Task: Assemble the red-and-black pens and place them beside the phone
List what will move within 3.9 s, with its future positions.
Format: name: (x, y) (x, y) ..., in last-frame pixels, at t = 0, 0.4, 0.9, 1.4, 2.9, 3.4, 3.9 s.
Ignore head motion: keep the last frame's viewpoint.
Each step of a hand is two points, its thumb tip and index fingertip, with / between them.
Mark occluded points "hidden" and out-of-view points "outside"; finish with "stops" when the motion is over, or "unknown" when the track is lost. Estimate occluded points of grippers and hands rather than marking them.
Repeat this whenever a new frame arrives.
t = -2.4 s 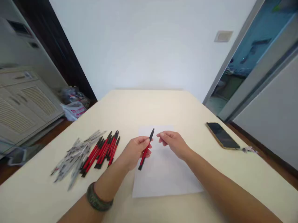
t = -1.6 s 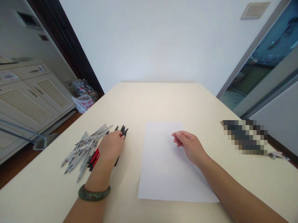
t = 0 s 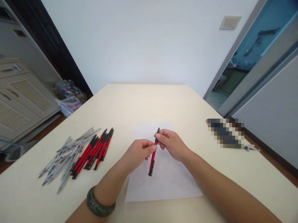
red pen barrel with black clip: (153, 160) (152, 162) (150, 161) (150, 160) (152, 150) (153, 150) (151, 154)

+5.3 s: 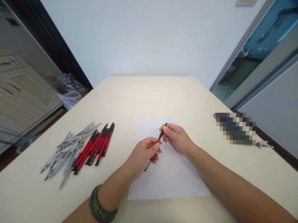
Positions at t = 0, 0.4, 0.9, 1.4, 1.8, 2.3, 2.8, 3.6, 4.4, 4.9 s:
red pen barrel with black clip: (151, 157) (149, 155) (149, 152) (143, 159) (144, 160) (149, 161) (147, 161) (147, 159) (151, 157) (171, 170)
black pen grip tip: (163, 131) (165, 128) (167, 126) (169, 133) (170, 135) stops
thin pen ink refill: hidden (158, 138) (158, 137) (150, 134) (151, 134) (158, 136) (155, 135) (153, 134) (149, 131) (157, 136)
small metal pen spring: hidden hidden (160, 134) (151, 128) (152, 129) (159, 130) (169, 124) (166, 133) stops
left hand: (160, 144)/(161, 145) (156, 139)/(161, 142) (157, 140)/(160, 144) (150, 137)/(154, 141) (151, 138)/(154, 142) (157, 139)/(161, 144) (155, 139)/(157, 143) (153, 138)/(156, 142) (150, 135)/(154, 138) (156, 131)/(158, 135)
right hand: (164, 128)/(161, 132) (166, 125)/(166, 131) (170, 122)/(167, 126) (167, 130)/(167, 127) (167, 132)/(169, 130) (159, 135)/(159, 138) (169, 128)/(171, 132) (167, 134)/(170, 138) (152, 155)/(158, 160) (173, 171)/(174, 171)

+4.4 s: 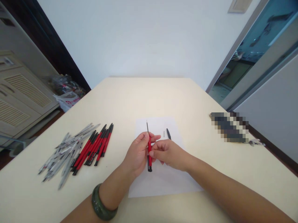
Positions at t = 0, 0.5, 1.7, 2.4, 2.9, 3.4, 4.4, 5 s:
red pen barrel with black clip: (149, 155) (169, 167) (180, 145) (150, 138) (149, 138) (149, 138) (149, 137) (146, 138)
thin pen ink refill: (148, 130) (154, 135) (161, 135) stops
left hand: (149, 134)/(153, 137) (154, 131)/(156, 134) (180, 136)/(176, 140) (153, 133)/(148, 137) (144, 132)/(140, 138) (134, 144)/(130, 146) (152, 137)/(148, 139) (147, 139)/(148, 142)
right hand: (151, 153)/(156, 158) (171, 168)/(173, 169) (181, 146)/(182, 149) (182, 138)/(181, 143) (185, 137)/(183, 142) (181, 140)/(183, 146) (179, 143)/(179, 145) (178, 132)/(178, 134)

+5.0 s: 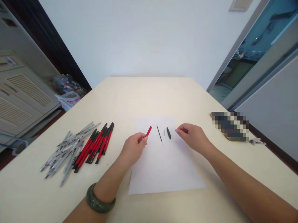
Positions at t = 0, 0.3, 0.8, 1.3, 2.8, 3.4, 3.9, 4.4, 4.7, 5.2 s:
red pen barrel with black clip: (146, 136) (145, 136) (146, 137) (146, 137) (152, 140) (152, 140) (151, 138) (150, 139) (149, 137) (147, 136)
thin pen ink refill: (160, 134) (159, 135) (159, 135) (158, 135) (175, 120) (165, 126) (162, 128) (162, 129) (160, 125) (155, 121)
left hand: (147, 138)/(148, 141) (147, 139)/(147, 141) (147, 139)/(147, 141) (148, 138)/(148, 141) (152, 142)/(154, 142) (153, 142)/(154, 142) (151, 141)/(152, 140) (151, 141)/(152, 138) (150, 140)/(152, 136) (149, 139)/(150, 136)
right hand: (178, 130)/(178, 133) (159, 128)/(162, 129) (156, 129)/(157, 130) (157, 127)/(159, 131) (178, 116)/(182, 112) (170, 121)/(172, 120) (166, 124)/(166, 127) (166, 126)/(165, 128) (167, 129)/(164, 128) (165, 130)/(166, 131)

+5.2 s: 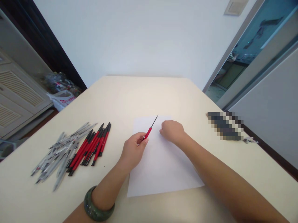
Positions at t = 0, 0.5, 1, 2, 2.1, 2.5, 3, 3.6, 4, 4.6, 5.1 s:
black pen grip tip: (168, 133) (168, 133) (168, 133) (168, 133) (168, 133) (168, 133) (167, 133) (169, 113) (162, 123) (160, 126) (157, 127)
thin pen ink refill: (154, 121) (155, 122) (160, 126) (159, 124) (159, 124) (157, 125) (157, 123) (159, 126) hidden hidden hidden
small metal pen spring: (160, 130) (159, 127) (166, 116) (164, 118) (162, 119) (159, 121) (159, 119) (161, 122) hidden hidden hidden
left hand: (147, 139)/(149, 136) (148, 140)/(149, 137) (150, 143)/(152, 140) (151, 142)/(152, 139) (151, 142)/(152, 138) (150, 142)/(151, 138) (150, 141)/(151, 138) (151, 142)/(152, 140) (150, 142)/(152, 138) (148, 139)/(150, 140) (147, 138)/(146, 143)
right hand: (163, 130)/(164, 131) (160, 128)/(161, 130) (168, 113)/(169, 116) (165, 117)/(165, 120) (164, 118)/(164, 120) (160, 123)/(161, 126) (165, 132)/(169, 133) (172, 112)/(170, 115) (164, 123)/(162, 125) (161, 126)/(160, 127) (158, 126)/(160, 130)

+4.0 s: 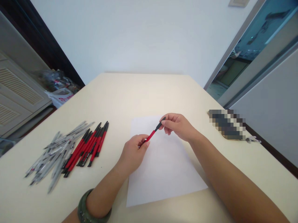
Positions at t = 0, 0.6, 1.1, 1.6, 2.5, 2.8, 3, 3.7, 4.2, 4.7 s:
red pen barrel with black clip: (148, 139) (144, 138) (143, 138) (143, 139) (144, 141) (143, 141) (143, 141) (144, 141) (143, 141) (141, 141)
black pen grip tip: (161, 123) (158, 126) (156, 128) (154, 130) (155, 130) (154, 131) (154, 133) (155, 130) (155, 132) (153, 132)
left hand: (148, 142)/(151, 138) (147, 139)/(148, 140) (146, 137)/(145, 143) (146, 140)/(145, 141) (149, 140)/(150, 140) (147, 139)/(147, 144) (148, 141)/(146, 142) (145, 138)/(147, 147) (146, 139)/(146, 144) (148, 141)/(144, 141)
right hand: (164, 122)/(162, 124) (160, 125)/(159, 127) (157, 126)/(159, 129) (155, 128)/(156, 131) (153, 129)/(150, 128) (152, 130)/(153, 132) (151, 132)/(152, 134) (152, 129)/(155, 132) (152, 130)/(153, 132) (151, 130)/(152, 133)

